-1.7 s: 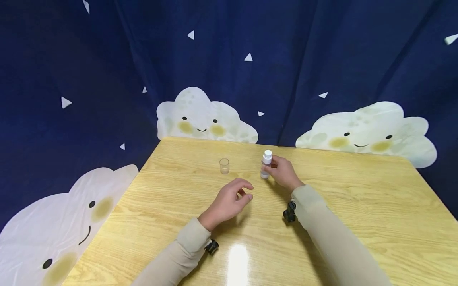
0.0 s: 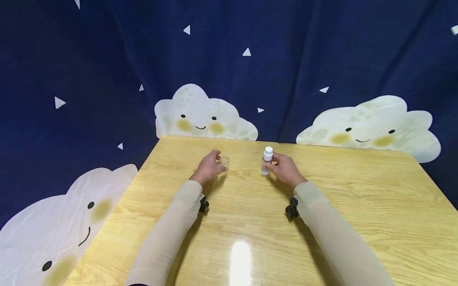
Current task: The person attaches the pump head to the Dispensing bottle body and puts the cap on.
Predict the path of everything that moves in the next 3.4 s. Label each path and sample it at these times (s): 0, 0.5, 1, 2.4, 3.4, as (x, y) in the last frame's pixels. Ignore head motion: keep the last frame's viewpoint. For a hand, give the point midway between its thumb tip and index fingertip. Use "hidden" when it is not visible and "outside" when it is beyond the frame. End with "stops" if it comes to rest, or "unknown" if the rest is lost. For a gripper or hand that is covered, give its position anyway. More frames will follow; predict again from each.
clear plastic cap: (224, 164) (225, 165) (225, 165) (266, 145) (271, 148)
left hand: (225, 160) (230, 167) (230, 164) (268, 143) (272, 147)

